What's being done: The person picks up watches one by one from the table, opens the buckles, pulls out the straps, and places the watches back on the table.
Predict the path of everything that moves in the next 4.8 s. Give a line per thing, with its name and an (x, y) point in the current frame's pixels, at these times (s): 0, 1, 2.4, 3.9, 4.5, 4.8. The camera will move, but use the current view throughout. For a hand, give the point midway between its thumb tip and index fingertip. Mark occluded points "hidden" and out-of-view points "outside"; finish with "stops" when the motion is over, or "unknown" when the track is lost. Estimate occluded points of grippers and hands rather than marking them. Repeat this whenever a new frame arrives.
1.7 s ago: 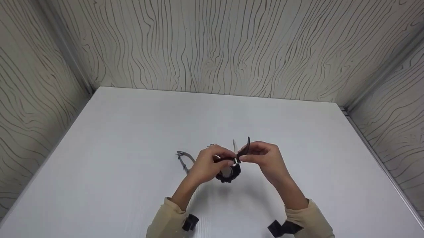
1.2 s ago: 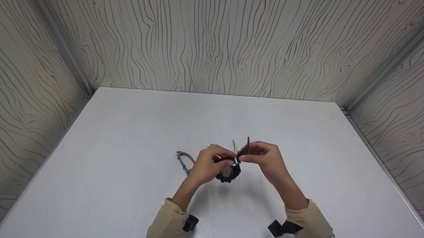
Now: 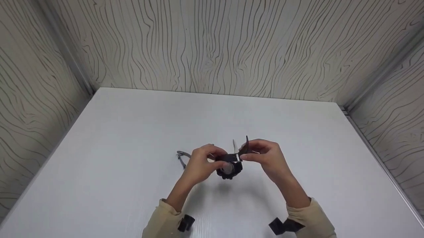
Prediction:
right hand: (246, 158) (243, 161) (243, 162) (245, 167) (247, 168) (249, 167)

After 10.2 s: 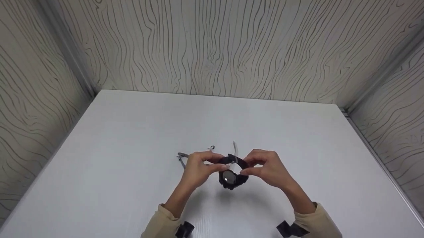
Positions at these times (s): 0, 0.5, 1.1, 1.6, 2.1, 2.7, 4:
left hand: (232, 169) (232, 169) (218, 162) (218, 161) (224, 163) (230, 163) unknown
right hand: (246, 175) (249, 176) (259, 172) (257, 168) (257, 166) (260, 164) unknown

